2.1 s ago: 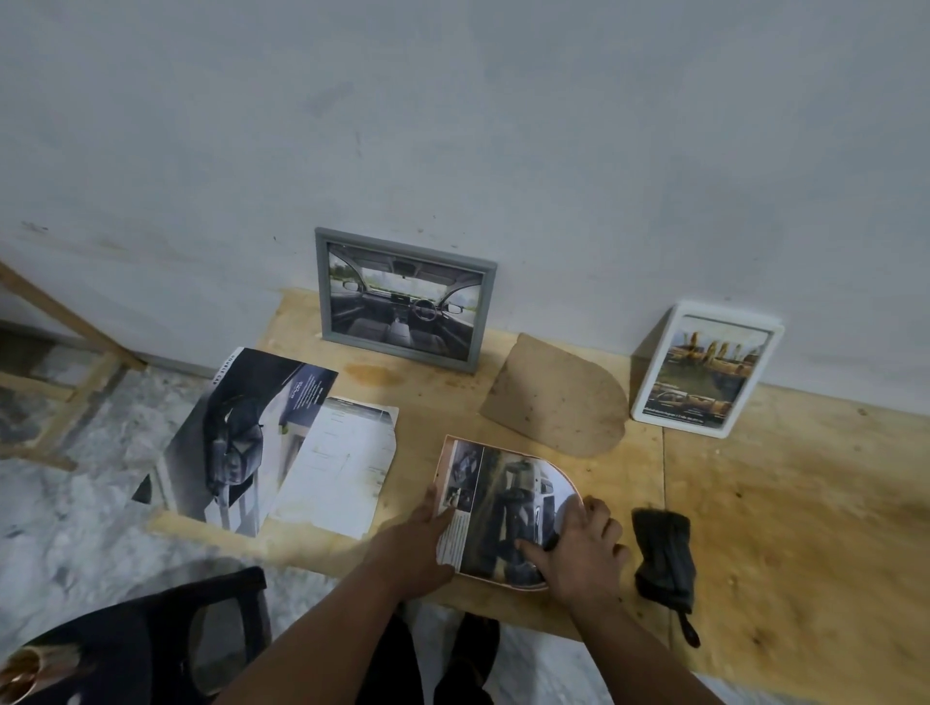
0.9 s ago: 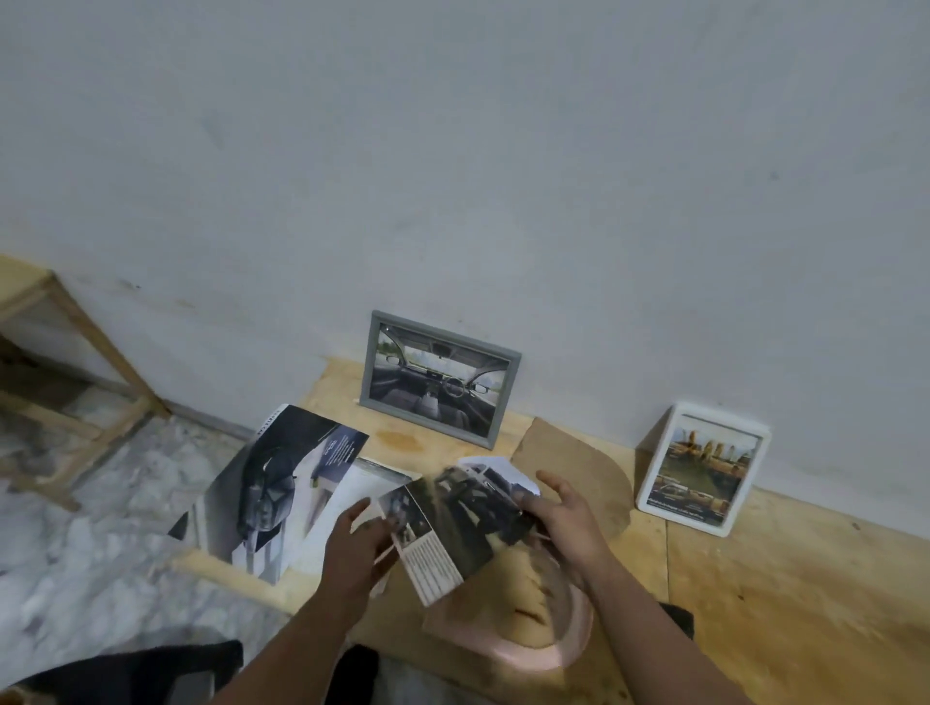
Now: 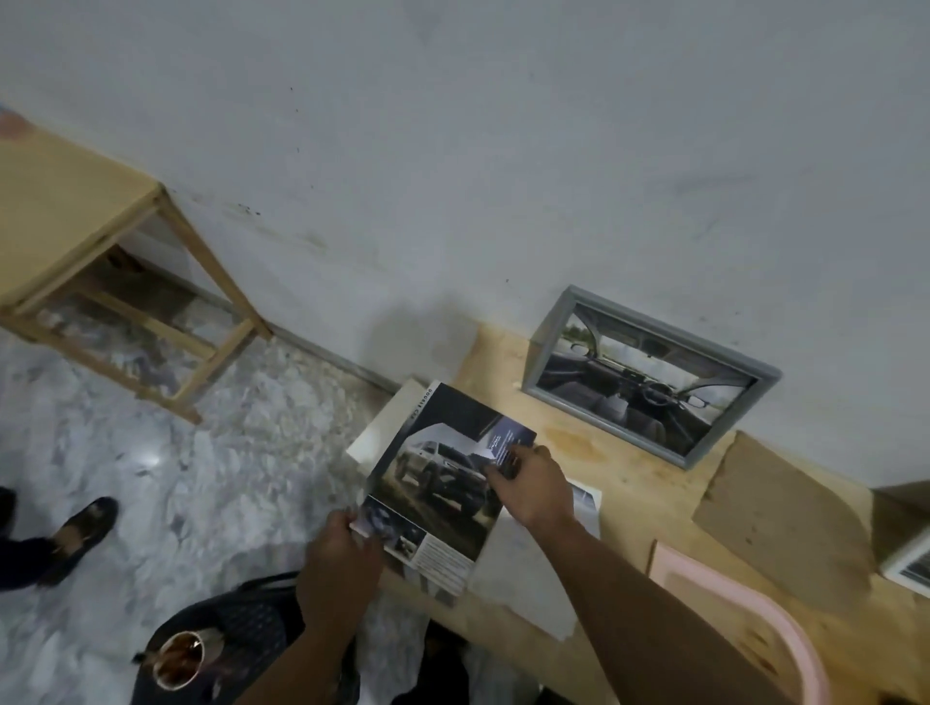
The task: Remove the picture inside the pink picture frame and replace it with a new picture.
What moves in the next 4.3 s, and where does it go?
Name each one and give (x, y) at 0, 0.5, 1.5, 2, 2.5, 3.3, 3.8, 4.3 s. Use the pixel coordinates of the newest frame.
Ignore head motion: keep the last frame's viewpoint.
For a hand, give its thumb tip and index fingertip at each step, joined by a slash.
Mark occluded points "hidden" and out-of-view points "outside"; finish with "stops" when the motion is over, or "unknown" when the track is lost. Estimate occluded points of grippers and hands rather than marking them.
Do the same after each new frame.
arched dark truck picture with white back: (529, 570) (535, 551) (777, 701) (749, 680) (742, 669) (732, 664) stops
arched brown backing board: (785, 523) (785, 523) (785, 523) (785, 523) (785, 523) (784, 520) (797, 528) (794, 663)
left hand: (376, 531)/(362, 530) (413, 595)/(423, 533) (695, 672)/(683, 655) (699, 657)/(682, 643) (697, 663)/(677, 628) (678, 673)/(659, 618) (673, 676)/(657, 625) (670, 681)/(641, 631)
right hand: (488, 465)/(503, 455) (531, 552)/(575, 485) (798, 693)/(844, 694) outside/(820, 702) outside/(830, 688) (822, 592)/(880, 610) (869, 608)/(865, 597) outside

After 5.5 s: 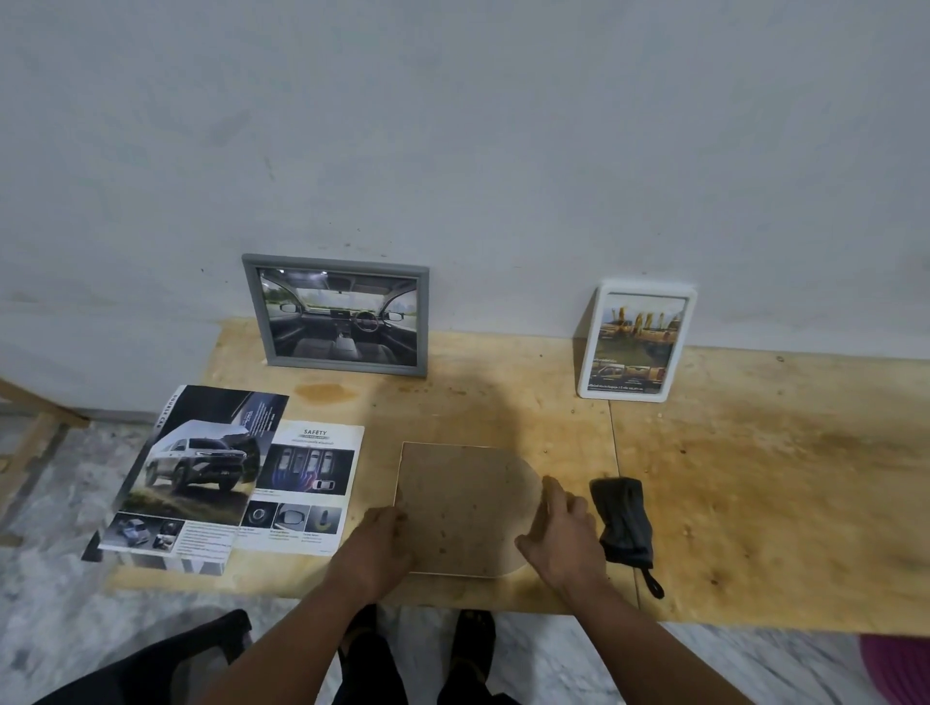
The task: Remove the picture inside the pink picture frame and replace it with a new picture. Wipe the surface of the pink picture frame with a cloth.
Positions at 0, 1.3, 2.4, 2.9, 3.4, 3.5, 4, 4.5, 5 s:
pink arched picture frame: (471, 510) (471, 510) (486, 459) (465, 475) (464, 491) (465, 490) (474, 482) (464, 482) (464, 482)
arched dark truck picture with white back: hidden hidden hidden (472, 474) (469, 489) (470, 487) (470, 476) (430, 478) (430, 478)
arched brown backing board: (471, 510) (462, 508) (482, 447) hidden hidden hidden hidden hidden hidden
black cloth: (623, 522) (623, 522) (619, 533) (634, 519) (623, 525) (609, 529) (526, 495) (436, 424) (411, 493)
left hand: (407, 552)/(400, 514) (399, 545)/(424, 485) (433, 493)/(436, 469) (424, 492)/(430, 497) (439, 526)/(424, 511) (439, 529)/(424, 508) (450, 533)/(414, 475) (438, 542)/(416, 478) (437, 545)/(419, 483)
right hand: (517, 538)/(550, 478) (500, 545)/(496, 474) (611, 475)/(597, 466) (630, 529)/(622, 523) (607, 533)/(581, 530) (598, 542)/(571, 536) (532, 501)/(523, 501) (459, 442)/(456, 425) (451, 508)/(431, 505)

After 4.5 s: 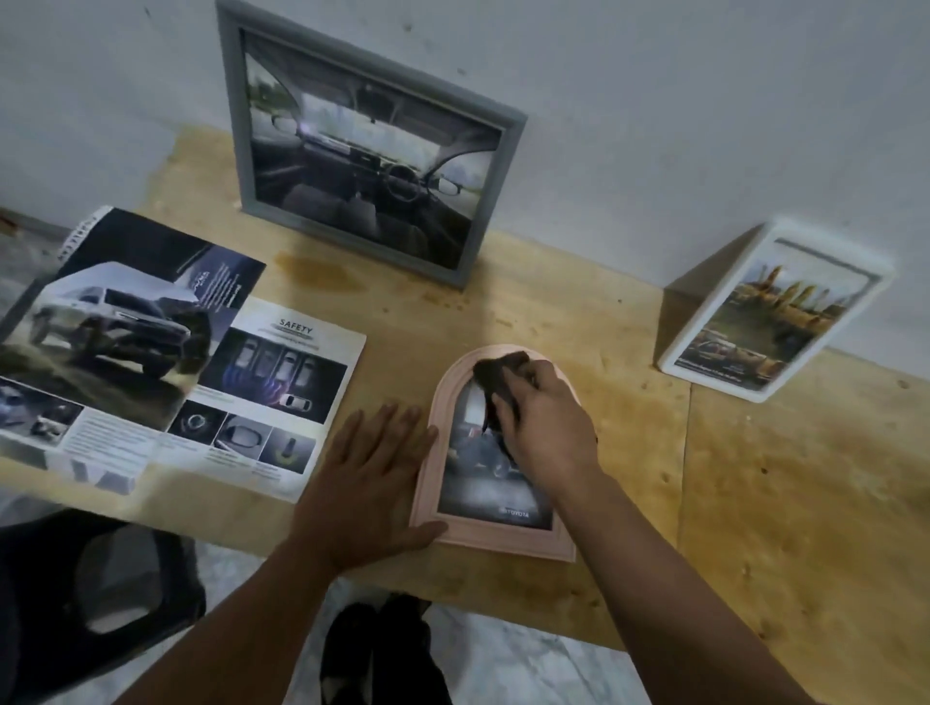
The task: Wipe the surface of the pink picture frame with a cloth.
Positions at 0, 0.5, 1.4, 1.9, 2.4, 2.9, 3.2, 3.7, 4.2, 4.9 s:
black cloth: (498, 378) (475, 470) (507, 387) (483, 457) (465, 485) (496, 409) (481, 482) (506, 438) (519, 390) (532, 398)
left hand: (442, 522)/(429, 427) (441, 526)/(430, 434) (444, 543)/(430, 433) stops
right hand: (501, 396)/(499, 370) (474, 487)/(449, 480) (501, 398)/(498, 380) (492, 449)/(481, 448) (468, 517)/(460, 500) (498, 434)/(492, 422) (490, 504)/(476, 494) (514, 462)/(506, 452) (527, 408)/(523, 390) (537, 427)/(531, 407)

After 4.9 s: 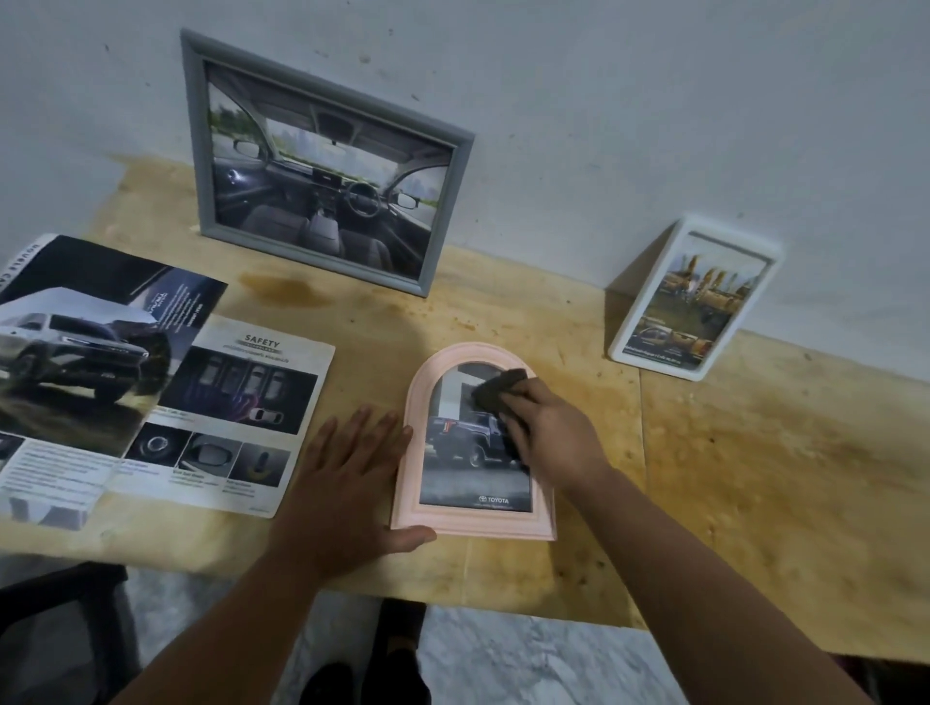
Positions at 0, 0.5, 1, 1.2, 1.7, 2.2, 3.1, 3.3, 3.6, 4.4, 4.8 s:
black cloth: (498, 392) (498, 418) (502, 457) (486, 384) (487, 473) (456, 392) (441, 485) (486, 461) (485, 491) (449, 447) (568, 453)
right hand: (507, 415)/(498, 399) (516, 415)/(505, 413) (514, 447)/(514, 452) (498, 387)/(503, 383) (498, 476)/(499, 476) (458, 410)/(453, 395) (460, 515)/(446, 502) (500, 470)/(498, 462) (488, 492)/(487, 485) (457, 465)/(448, 455) (580, 453)/(567, 453)

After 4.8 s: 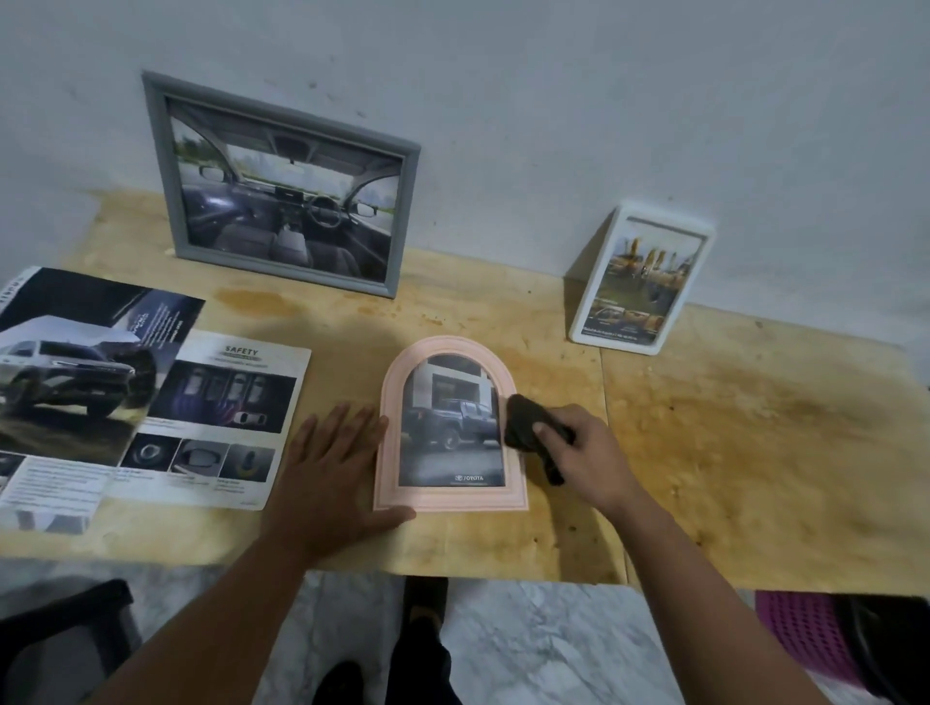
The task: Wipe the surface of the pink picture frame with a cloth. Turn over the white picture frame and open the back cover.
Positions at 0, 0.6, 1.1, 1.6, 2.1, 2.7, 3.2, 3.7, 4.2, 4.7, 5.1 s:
pink arched picture frame: (450, 426) (451, 426) (460, 422) (504, 258) stops
arched dark truck picture with white back: (450, 422) (464, 417) (472, 410) (513, 248) (512, 250) (505, 256) stops
black cloth: (530, 427) (610, 462) stops
white picture frame: (641, 279) (641, 279) (641, 279) (641, 279) (641, 279) (640, 285) (610, 360) (436, 429) (422, 455) stops
rectangular backing board with stand: hidden hidden hidden hidden hidden hidden hidden (440, 425) (424, 453) stops
double-sided rectangular vehicle picture: (641, 282) (641, 282) (641, 282) (641, 282) (641, 282) (641, 285) (614, 359) hidden hidden hidden hidden
left hand: (410, 510)/(378, 421) (420, 437)/(378, 418) (445, 418)/(410, 433) (500, 266)/(468, 254) (496, 269)/(454, 240) (642, 304)/(588, 282) (594, 351)/(593, 341) (416, 496)/(443, 467) (374, 542)/(385, 437) (368, 522)/(340, 412) (369, 519)/(337, 409)
right hand: (541, 426)/(530, 427) (539, 457)/(564, 427) (514, 433)/(516, 425) (555, 278)/(566, 271) (559, 293)/(579, 266) (692, 269)/(698, 266) (681, 344)/(654, 349) (562, 405)/(549, 398) (476, 444)/(493, 407) (456, 441)/(497, 402) (475, 418)/(500, 407)

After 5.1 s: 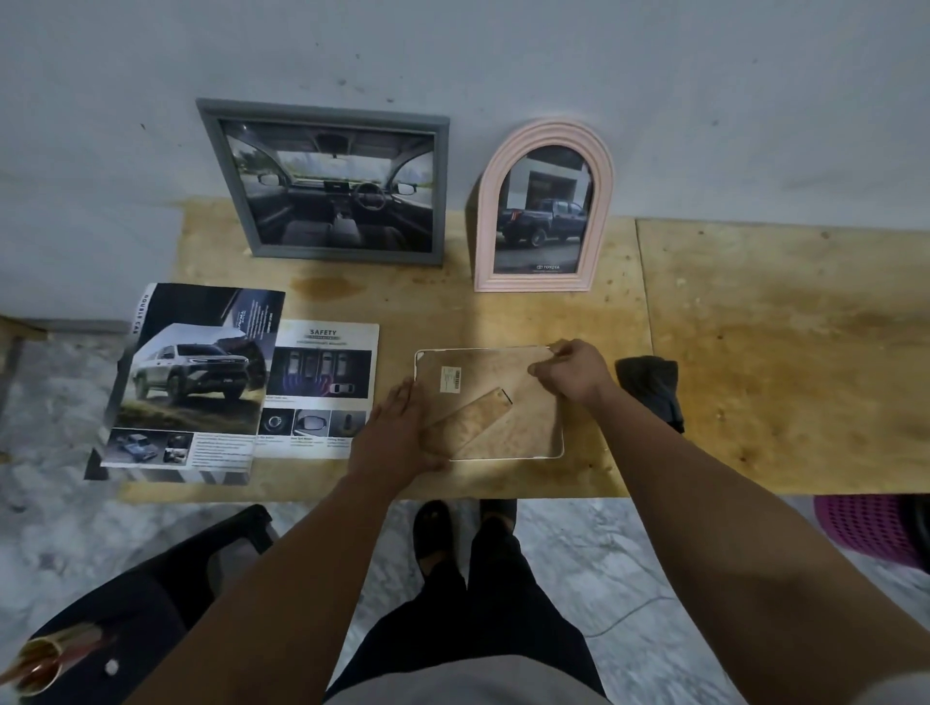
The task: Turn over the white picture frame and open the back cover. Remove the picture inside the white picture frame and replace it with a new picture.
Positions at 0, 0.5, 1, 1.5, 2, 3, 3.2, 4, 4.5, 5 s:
rectangular backing board with stand: (488, 403) (486, 405) (505, 405) (609, 372) (678, 321) stops
double-sided rectangular vehicle picture: hidden hidden (489, 400) (489, 400) (489, 400) (495, 401) (498, 400) (363, 348) (193, 397) (200, 402)
left hand: (450, 460)/(410, 375) (452, 460)/(412, 374) (451, 459)/(413, 373) (454, 453)/(416, 367) (476, 453)/(438, 366) (483, 430)/(441, 385) (480, 428)/(438, 384) (299, 367)/(300, 362) (135, 454)/(134, 446) (206, 469)/(199, 442)
right hand: (529, 369)/(550, 357) (548, 382)/(563, 379) (566, 384)/(584, 376) (699, 340)/(696, 334) (801, 306)/(810, 285) (539, 410)/(556, 347) (540, 408)/(553, 353) (437, 320)/(431, 291) (242, 339)/(229, 319) (307, 400)/(322, 324)

